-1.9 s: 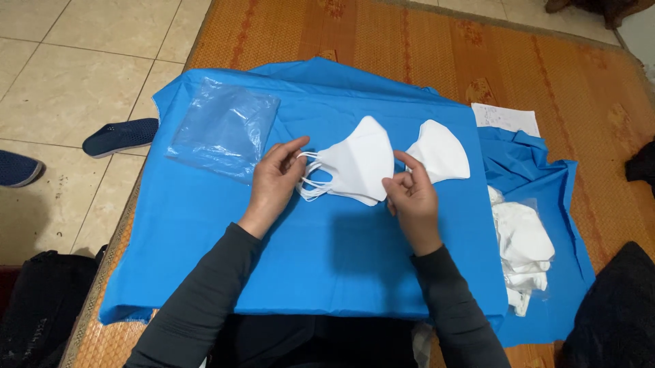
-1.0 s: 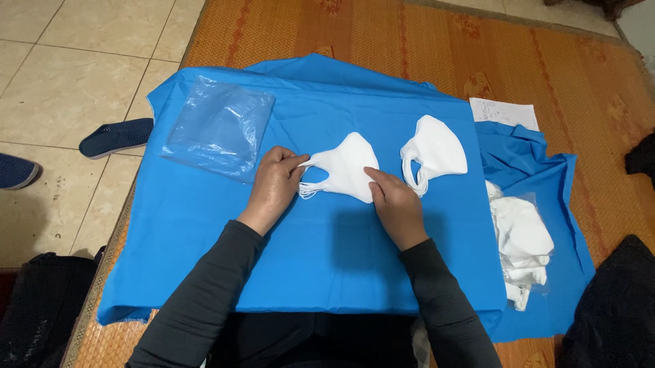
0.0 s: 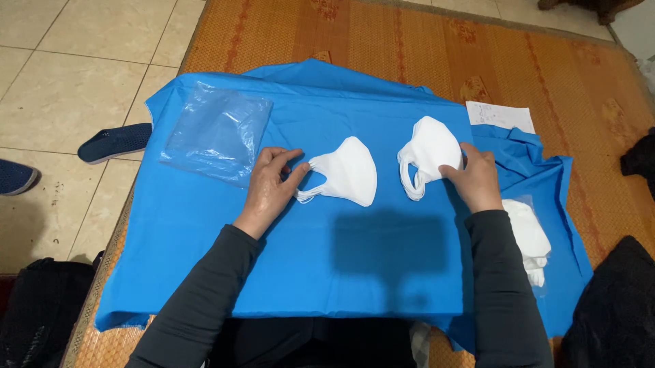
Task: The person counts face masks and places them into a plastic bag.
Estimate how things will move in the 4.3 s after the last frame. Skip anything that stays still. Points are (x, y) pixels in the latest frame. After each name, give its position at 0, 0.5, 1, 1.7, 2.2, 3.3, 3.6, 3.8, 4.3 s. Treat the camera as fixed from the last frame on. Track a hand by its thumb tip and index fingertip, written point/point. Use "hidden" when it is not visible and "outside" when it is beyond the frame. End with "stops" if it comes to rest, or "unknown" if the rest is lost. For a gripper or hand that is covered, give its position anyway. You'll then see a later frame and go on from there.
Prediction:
white face mask: (433, 149) (431, 147) (362, 154) (347, 169) (346, 170) (347, 173) (347, 173) (347, 173) hidden
white face mask: hidden hidden (436, 148) (436, 148) (436, 148) (433, 150) (430, 148) (428, 149) (352, 160)
left hand: (309, 168)/(302, 153) (308, 167)/(303, 152) (322, 183)/(317, 141) (305, 167)/(308, 151) (303, 172)/(308, 158) (313, 171)/(306, 155) (313, 171)/(306, 154) (315, 172)/(309, 153) (316, 172)/(317, 145)
right hand: (441, 170)/(465, 143) (448, 164)/(462, 145) (403, 167)/(402, 155) (374, 184)/(378, 161) (372, 184)/(367, 170) (437, 172)/(465, 144) (444, 167)/(458, 148) (452, 155)/(455, 150) (383, 179)/(387, 150)

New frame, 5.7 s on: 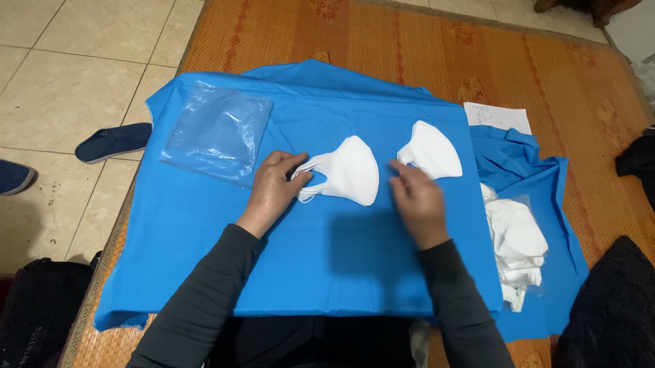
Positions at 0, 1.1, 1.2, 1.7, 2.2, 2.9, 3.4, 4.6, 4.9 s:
white face mask: (433, 151) (430, 145) (420, 140) (355, 162) (349, 170) stops
white face mask: hidden hidden hidden (434, 153) (434, 153) (434, 153) (434, 153) (430, 151) (404, 144)
left hand: (311, 175)/(306, 155) (312, 167)/(306, 150) (313, 167)/(307, 146) (302, 160)/(301, 138) (308, 171)/(310, 154) (303, 172)/(308, 159) (312, 174)/(307, 156) (312, 172)/(306, 155) (319, 178)/(313, 142)
right hand: (395, 179)/(394, 162) (456, 151)/(462, 147) (448, 151)/(452, 145) (382, 180)/(388, 152) (374, 185)/(378, 161) (374, 184)/(367, 170) (376, 185)/(372, 170) (453, 161)/(463, 152) (434, 164)/(437, 155)

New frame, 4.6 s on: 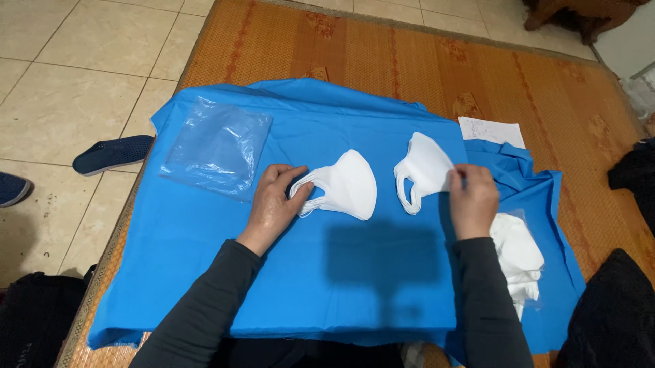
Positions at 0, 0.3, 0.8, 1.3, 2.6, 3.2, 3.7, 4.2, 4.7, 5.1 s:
white face mask: (427, 165) (401, 159) (352, 178) (344, 185) (347, 186) (347, 186) hidden hidden hidden hidden
white face mask: hidden hidden (430, 167) (430, 167) (427, 166) (425, 166) (356, 171) (349, 179) (345, 183) (343, 183)
left hand: (311, 186)/(305, 168) (318, 192)/(312, 156) (306, 178)/(308, 161) (305, 187)/(310, 171) (310, 179)/(305, 167) (312, 183)/(306, 165) (321, 193)/(315, 157) (305, 177)/(309, 164) (304, 186)/(311, 171) (300, 182)/(305, 171)
right hand: (449, 174)/(459, 166) (431, 178)/(434, 170) (378, 194)/(386, 169) (370, 197)/(369, 179) (431, 184)/(460, 158) (449, 169)/(455, 163) (391, 185)/(394, 160) (375, 192)/(380, 169) (371, 194)/(365, 179) (370, 195)/(362, 181)

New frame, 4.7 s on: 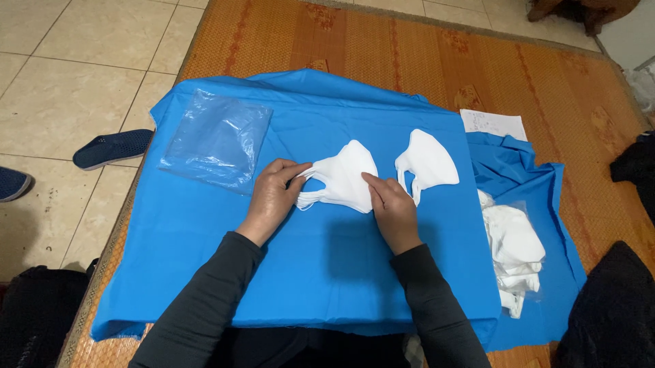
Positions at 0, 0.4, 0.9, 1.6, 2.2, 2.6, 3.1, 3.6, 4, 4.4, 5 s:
white face mask: (430, 159) (430, 159) (430, 159) (427, 156) (426, 156) (420, 155) (355, 166) (347, 176) stops
left hand: (304, 179)/(310, 165) (300, 176)/(305, 164) (310, 170)/(306, 152) (307, 164)/(307, 153) (308, 164)/(307, 154) (312, 170)/(306, 144) (302, 164)/(304, 141) (308, 180)/(313, 162) (302, 178)/(312, 165) (313, 179)/(308, 159) (305, 163)/(305, 158)
right hand: (371, 188)/(365, 172) (370, 188)/(362, 174) (387, 185)/(389, 166) (434, 177)/(458, 147) (436, 176)/(453, 153) (448, 161)/(457, 157) (381, 179)/(390, 153) (370, 185)/(370, 167) (372, 186)/(364, 174) (399, 176)/(400, 162) (434, 177)/(462, 153)

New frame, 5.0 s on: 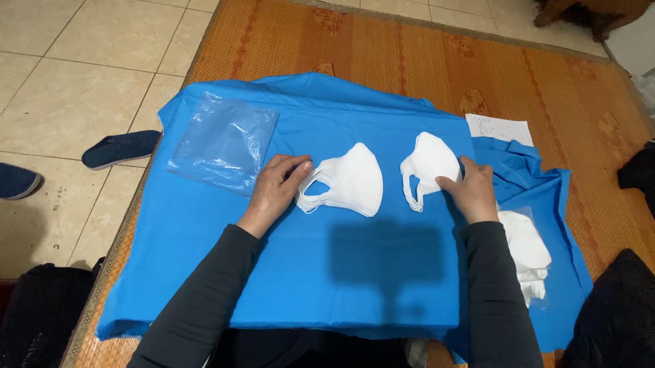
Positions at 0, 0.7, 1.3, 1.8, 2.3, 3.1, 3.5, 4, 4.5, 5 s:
white face mask: (433, 163) (430, 162) (411, 143) (358, 167) (350, 178) stops
left hand: (309, 166)/(309, 160) (312, 169)/(310, 162) (316, 174)/(313, 146) (308, 168)/(309, 147) (314, 179)/(314, 160) (307, 179)/(313, 167) (314, 182)/(313, 163) (313, 173)/(310, 160) stops
right hand: (437, 181)/(465, 157) (437, 183)/(459, 154) (438, 162)/(442, 149) (383, 185)/(392, 161) (373, 192)/(378, 169) (371, 192)/(372, 175) (378, 193)/(380, 174) (446, 177)/(465, 155) (439, 180)/(461, 154) (452, 172)/(464, 153)

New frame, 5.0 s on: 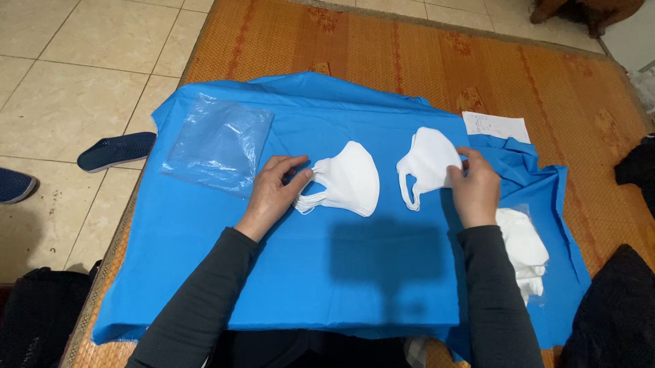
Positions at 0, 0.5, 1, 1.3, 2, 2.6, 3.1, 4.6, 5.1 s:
white face mask: (431, 159) (363, 159) (351, 171) (348, 176) (347, 177) (350, 179) (350, 179) hidden hidden
white face mask: hidden (431, 161) (431, 161) (431, 161) (431, 161) (431, 161) (430, 159) (354, 171) (349, 175)
left hand: (311, 174)/(308, 160) (323, 187)/(316, 146) (309, 173)/(312, 156) (311, 180)/(315, 160) (307, 180)/(309, 165) (310, 171)/(305, 156) (310, 170)/(306, 157) (310, 174)/(313, 158) (303, 177)/(312, 163)
right hand: (449, 170)/(461, 150) (395, 180)/(399, 162) (374, 190)/(384, 162) (371, 193)/(376, 168) (371, 193)/(371, 175) (442, 178)/(465, 150) (439, 180)/(459, 150) (378, 185)/(385, 161) (373, 186)/(369, 172)

